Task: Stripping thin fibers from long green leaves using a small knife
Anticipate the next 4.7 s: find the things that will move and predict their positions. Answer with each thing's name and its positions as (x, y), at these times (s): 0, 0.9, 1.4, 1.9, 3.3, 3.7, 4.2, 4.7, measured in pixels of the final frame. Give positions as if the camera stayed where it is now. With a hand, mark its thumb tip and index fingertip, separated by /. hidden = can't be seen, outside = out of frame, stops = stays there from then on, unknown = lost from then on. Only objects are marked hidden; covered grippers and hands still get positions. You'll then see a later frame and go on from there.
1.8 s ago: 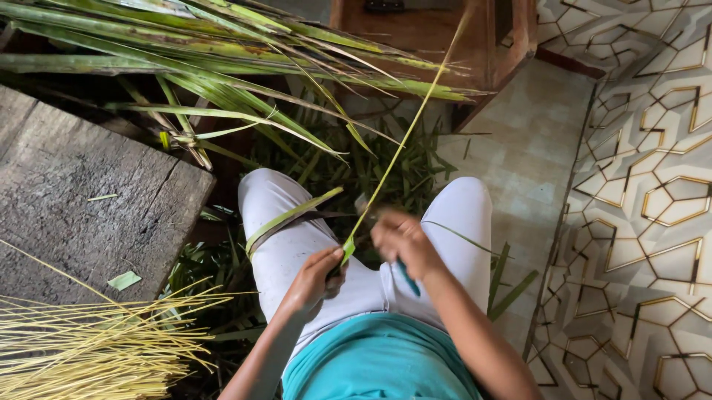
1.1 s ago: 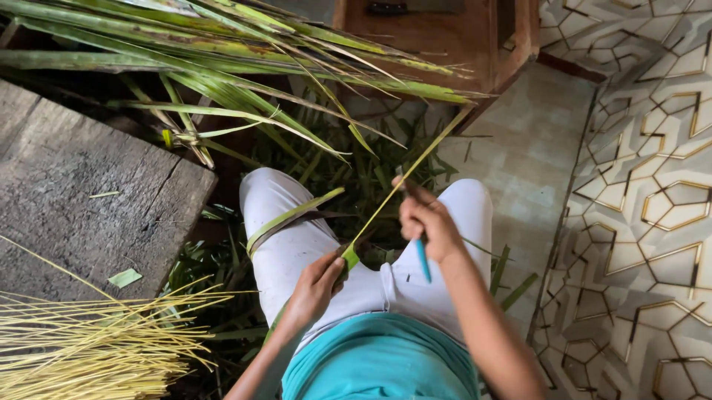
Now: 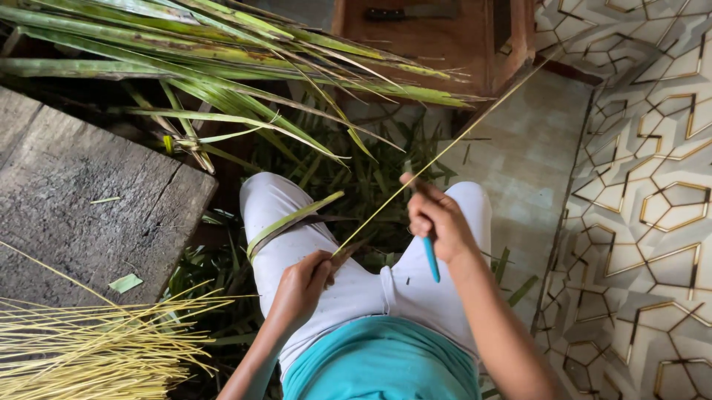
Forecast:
small knife with blue handle: (423, 222) (385, 268) (397, 269) (387, 273) (395, 228) (376, 261) (407, 212) (385, 244)
thin yellow leaf rib with green remnant: (412, 181) (328, 236) (322, 269) (353, 241) (340, 249) (348, 241) (343, 262) (355, 238)
left hand: (329, 266)/(336, 264) (343, 227)/(341, 221) (374, 303)/(383, 297) (353, 251)/(358, 243) (333, 262)/(342, 253) (344, 249)/(350, 244) (336, 279)/(344, 271) (349, 249)/(356, 239)
right hand: (414, 198)/(408, 177) (381, 245)/(372, 218) (391, 243)/(382, 234) (372, 258)/(365, 233) (384, 203)/(378, 185) (359, 239)/(351, 220) (400, 187)/(394, 174) (374, 222)/(366, 205)

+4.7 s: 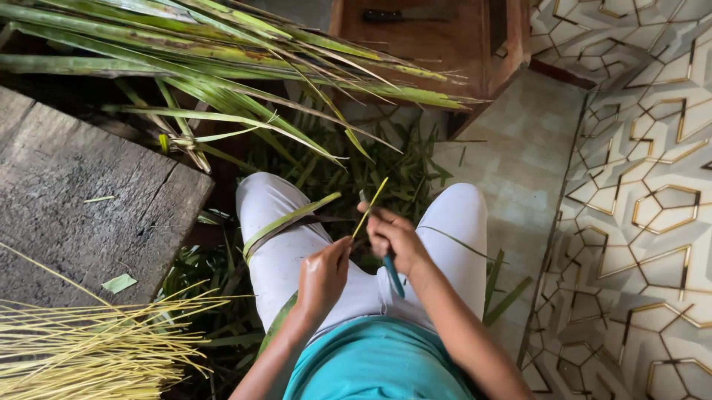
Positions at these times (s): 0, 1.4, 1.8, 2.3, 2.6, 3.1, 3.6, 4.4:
small knife with blue handle: (382, 244) (403, 219) (382, 264) (396, 253) (386, 259) (397, 261) (398, 242) (414, 232)
thin yellow leaf rib with green remnant: (352, 239) (344, 257) (352, 247) (342, 255) (351, 248) (343, 255) (352, 262) (293, 276)
left hand: (346, 250)/(353, 239) (336, 269)/(344, 264) (346, 256)/(354, 250) (336, 266)/(347, 261) (341, 267)/(345, 256) (337, 270)/(345, 263) (343, 277)/(350, 270) (298, 277)/(306, 267)
right hand: (371, 222)/(362, 205) (394, 194)/(389, 178) (369, 241)/(360, 231) (381, 229)/(372, 209) (377, 237)/(364, 216) (383, 240)/(374, 215) (388, 216)/(378, 200) (407, 206)/(397, 190)

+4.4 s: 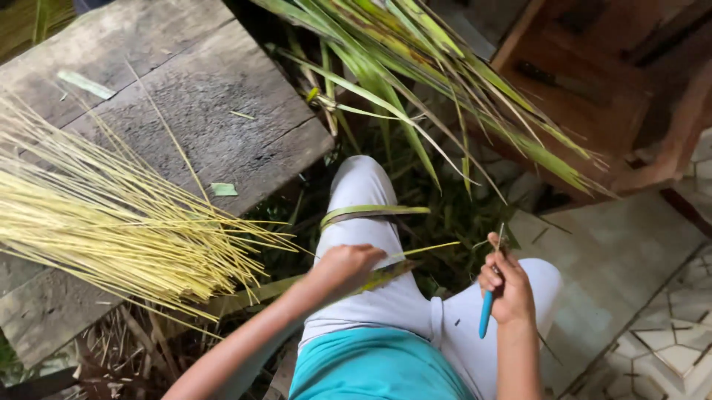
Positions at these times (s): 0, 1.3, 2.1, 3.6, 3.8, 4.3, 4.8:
small knife with blue handle: (492, 281) (447, 282) (454, 257) (532, 287) (546, 279) (456, 297) (443, 304)
long green palm leaf: (367, 94) (369, 96) (428, 176) (539, 261) (556, 259) (490, 168) (548, 196)
left hand: (372, 263)/(381, 258) (416, 128)/(423, 134) (538, 289)/(543, 293) (443, 251)/(445, 232) (378, 249)/(386, 237) (413, 264)/(421, 246) (431, 268)/(425, 269)
right hand: (498, 254)/(494, 235) (447, 251)/(442, 240) (479, 226)/(483, 209) (572, 263)/(564, 245) (591, 259)/(582, 243) (456, 269)/(458, 253) (438, 279)/(437, 251)

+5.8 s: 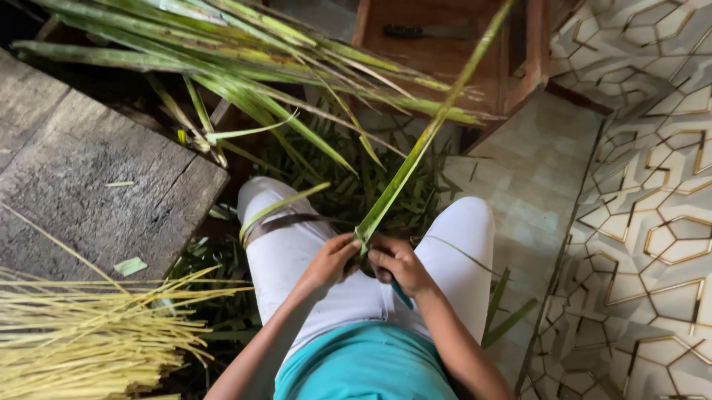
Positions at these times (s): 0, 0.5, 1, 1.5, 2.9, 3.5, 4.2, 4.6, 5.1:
small knife with blue handle: (385, 271) (375, 261) (372, 271) (392, 245) (381, 243) (387, 248) (391, 236) (415, 205) (425, 202)
long green palm leaf: (423, 142) (399, 134) (402, 137) (393, 167) (366, 212) (369, 224) (364, 220) (342, 247) (320, 238)
left hand: (357, 243)/(363, 247) (349, 243)/(351, 257) (350, 240)/(351, 254) (345, 266)/(350, 266) (357, 245)/(362, 237) (369, 240)/(369, 221) (365, 234)/(371, 220) (329, 267)/(342, 255) (309, 257)/(323, 246)
right hand: (370, 251)/(368, 253) (364, 237)/(360, 224) (360, 247)/(357, 238) (388, 219)/(385, 210) (375, 216)/(375, 208) (382, 222)/(380, 207) (388, 211)/(383, 192) (413, 181)/(411, 158) (414, 179)/(415, 152)

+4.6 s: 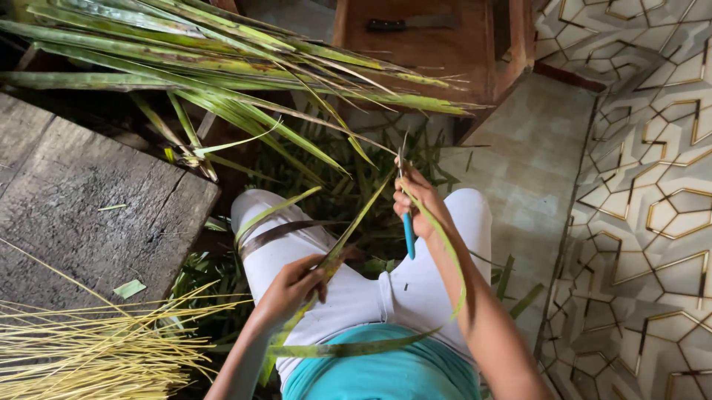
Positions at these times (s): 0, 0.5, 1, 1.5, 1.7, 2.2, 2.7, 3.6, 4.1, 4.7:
small knife with blue handle: (405, 206) (414, 201) (365, 270) (362, 274) (363, 274) (386, 239) (405, 224) (384, 254) (397, 252) (392, 260)
long green palm leaf: (334, 253) (313, 246) (333, 234) (336, 246) (339, 241) (315, 285) (291, 310) (325, 278) (315, 281) (325, 273)
left hand: (322, 274)/(335, 261) (302, 266)/(316, 254) (331, 247)/(338, 243) (335, 245)/(339, 259) (327, 243)/(332, 260) (313, 263)/(315, 284) (295, 290)/(298, 305) (323, 261)/(326, 282) (307, 268)/(309, 290) (321, 269)/(323, 288)
right hand: (401, 182)/(397, 159) (402, 179)/(400, 153) (351, 258)/(344, 224) (344, 262)/(341, 260) (340, 258)/(337, 253) (381, 216)/(375, 193) (397, 204)/(395, 185) (373, 230)/(366, 205) (392, 227)/(383, 201) (384, 230)/(377, 203)

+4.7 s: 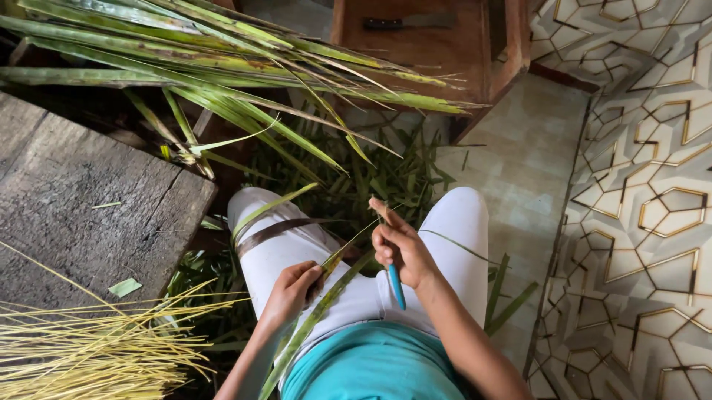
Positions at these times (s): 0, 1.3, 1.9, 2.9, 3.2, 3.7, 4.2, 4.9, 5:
small knife with blue handle: (389, 258) (404, 241) (391, 259) (368, 284) (371, 279) (387, 250) (370, 274) (409, 237) (389, 262)
long green palm leaf: (323, 270) (331, 261) (338, 253) (354, 250) (351, 248) (332, 263) (332, 243) (326, 255) (327, 254)
left hand: (319, 266)/(321, 285) (323, 256)/(319, 275) (335, 256)/(341, 265) (334, 256)/(341, 262) (340, 252)/(342, 266) (322, 264)/(326, 281) (323, 248)/(332, 259) (313, 260)/(326, 281) (317, 255)/(329, 274)
right hand: (382, 227)/(375, 200) (391, 213)/(384, 193) (376, 235)/(366, 207) (347, 265)/(352, 271) (352, 257)/(355, 260) (381, 221)/(372, 203) (355, 257)/(348, 218) (403, 211)/(394, 184) (372, 248)/(360, 215)

